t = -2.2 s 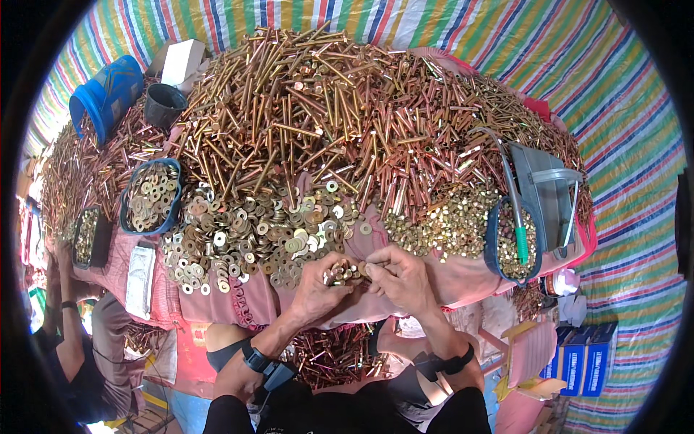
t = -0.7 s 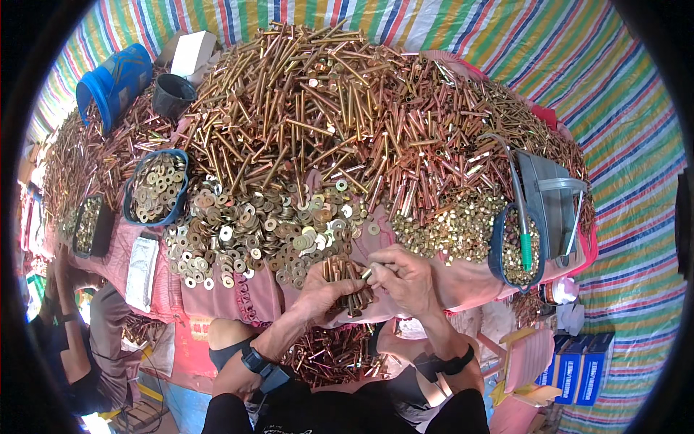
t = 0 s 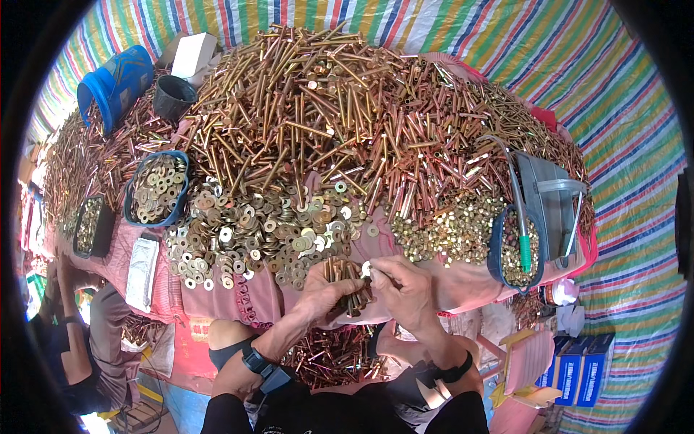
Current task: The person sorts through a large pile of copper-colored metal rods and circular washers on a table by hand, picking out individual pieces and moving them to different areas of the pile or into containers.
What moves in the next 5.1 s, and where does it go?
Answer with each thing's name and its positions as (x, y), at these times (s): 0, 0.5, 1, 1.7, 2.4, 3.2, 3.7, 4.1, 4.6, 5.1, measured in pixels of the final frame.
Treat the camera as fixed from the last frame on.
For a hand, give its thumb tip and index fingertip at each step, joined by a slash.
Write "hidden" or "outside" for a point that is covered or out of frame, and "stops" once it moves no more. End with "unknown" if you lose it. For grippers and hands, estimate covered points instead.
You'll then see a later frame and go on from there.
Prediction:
copper-colored metal sleeve: hidden hidden hidden (392, 246) (384, 261) hidden hidden hidden hidden hidden
right hand: (376, 271)/(374, 261) (387, 218)/(387, 211) (374, 202)/(384, 200) (384, 255)/(400, 221) (383, 266)/(392, 236) (378, 223)/(380, 215) (381, 227)/(382, 222) (373, 269)/(370, 260) (373, 270)/(373, 259) (378, 268)/(374, 252)

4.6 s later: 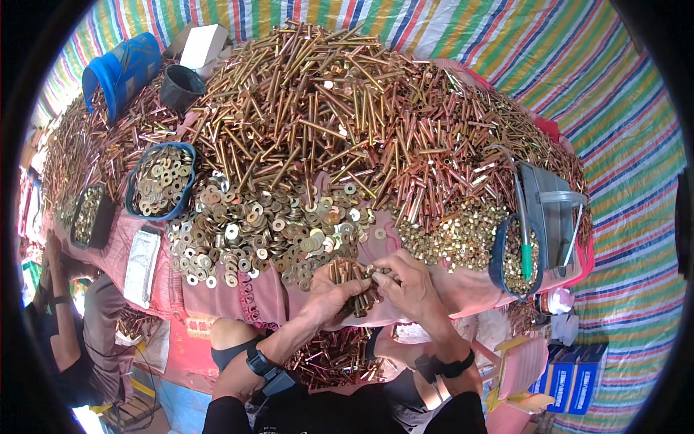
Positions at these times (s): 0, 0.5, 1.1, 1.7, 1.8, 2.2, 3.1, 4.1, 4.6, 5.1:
right hand: (380, 273)/(380, 262) (385, 271)/(382, 256) (368, 281)/(379, 270) (366, 282)/(379, 270) (366, 286)/(378, 274) (383, 268)/(388, 262) (382, 236)/(387, 230) (402, 225)/(407, 223) (397, 210)/(406, 214) (385, 263)/(400, 227)

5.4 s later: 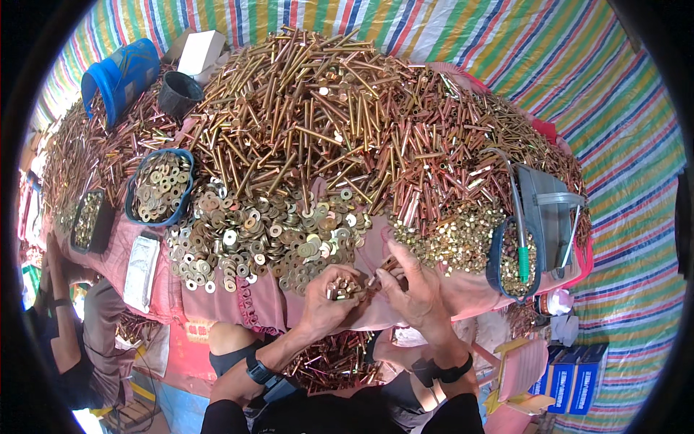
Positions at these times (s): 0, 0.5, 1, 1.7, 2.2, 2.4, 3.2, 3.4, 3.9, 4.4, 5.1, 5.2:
right hand: (381, 274)/(392, 241) (362, 287)/(360, 272) (370, 229)/(371, 217) (385, 272)/(379, 256) (370, 291)/(378, 282) (368, 291)/(380, 285) (371, 292)/(376, 280) (372, 293)/(375, 282) (371, 295)/(374, 282) (373, 296)/(377, 286) (365, 301)/(378, 288) (366, 301)/(377, 288)

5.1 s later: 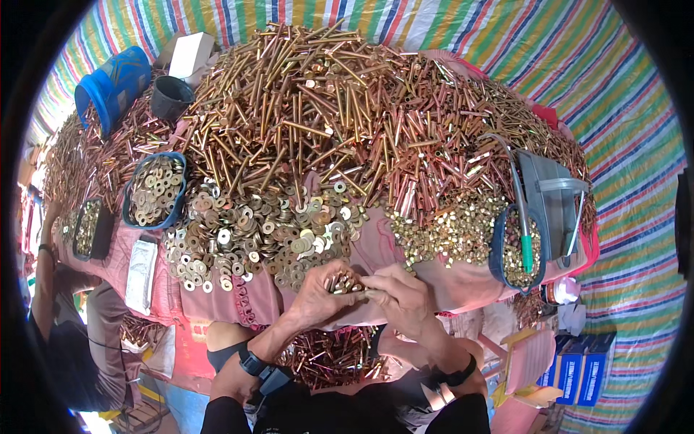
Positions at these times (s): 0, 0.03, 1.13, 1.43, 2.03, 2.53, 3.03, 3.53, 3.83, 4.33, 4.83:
round metal washer: hidden hidden hidden hidden hidden hidden hidden hidden hidden (361, 227) (376, 261)
left hand: (361, 295)/(358, 282) (361, 295)/(358, 282) (360, 297)/(357, 284) (361, 298)/(357, 284) (361, 298)/(357, 284) (360, 297)/(357, 284) (362, 299)/(359, 284) (360, 287)/(354, 276) (358, 279)/(353, 268) (357, 294)/(360, 276) (356, 290)/(354, 275)
right hand: (361, 296)/(374, 283) (362, 297)/(373, 282) (361, 296)/(368, 283) (367, 297)/(366, 282) (362, 300)/(371, 286) (356, 303)/(371, 286) (357, 305)/(374, 288) (375, 284)/(378, 279) (373, 252)/(373, 256) (359, 224)/(367, 221) (378, 256)/(378, 256)

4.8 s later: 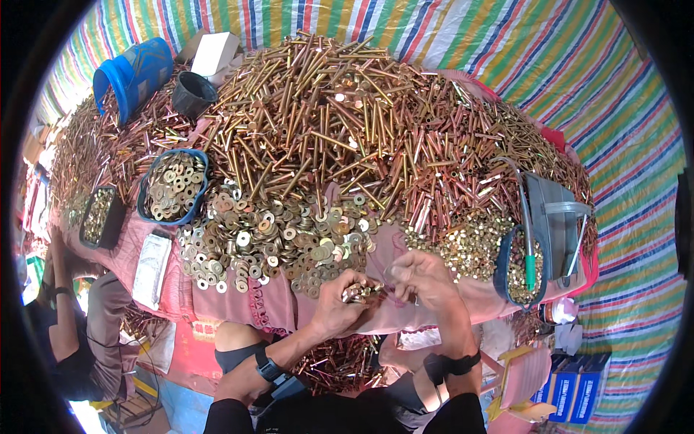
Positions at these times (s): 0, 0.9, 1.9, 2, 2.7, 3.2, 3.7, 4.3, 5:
copper-colored metal sleeve: hidden hidden hidden hidden hidden (408, 251) (399, 272) hidden hidden
round metal washer: (390, 272) (380, 291) (381, 293) (382, 293) (383, 292) (379, 287) (378, 287) hidden hidden
right hand: (393, 268)/(392, 268) (395, 225)/(397, 218) (401, 224)/(395, 215) (400, 220)/(397, 214) (400, 227)/(404, 234) (408, 256)/(412, 232) (391, 284)/(412, 247) (378, 292)/(379, 279) (385, 234)/(390, 229)

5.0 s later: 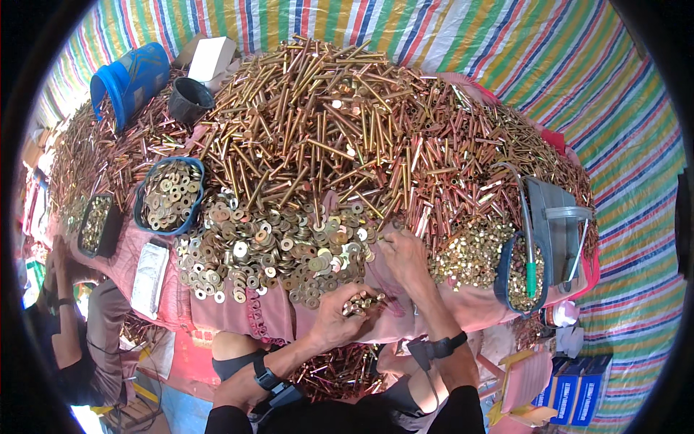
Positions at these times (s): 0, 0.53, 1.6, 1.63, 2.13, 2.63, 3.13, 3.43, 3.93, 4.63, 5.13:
assembled expansion bolt: hidden hidden hidden hidden hidden hidden (378, 302) (379, 303) (388, 327) hidden hidden
right hand: (384, 242)/(389, 237) (403, 270)/(394, 257) (375, 303)/(384, 291) (375, 304)/(383, 290) (373, 310)/(383, 297) (369, 313)/(385, 299) (374, 313)/(387, 300) (375, 314)/(387, 300) (387, 302)/(385, 298) (394, 225)/(383, 210) (361, 218)/(346, 204)

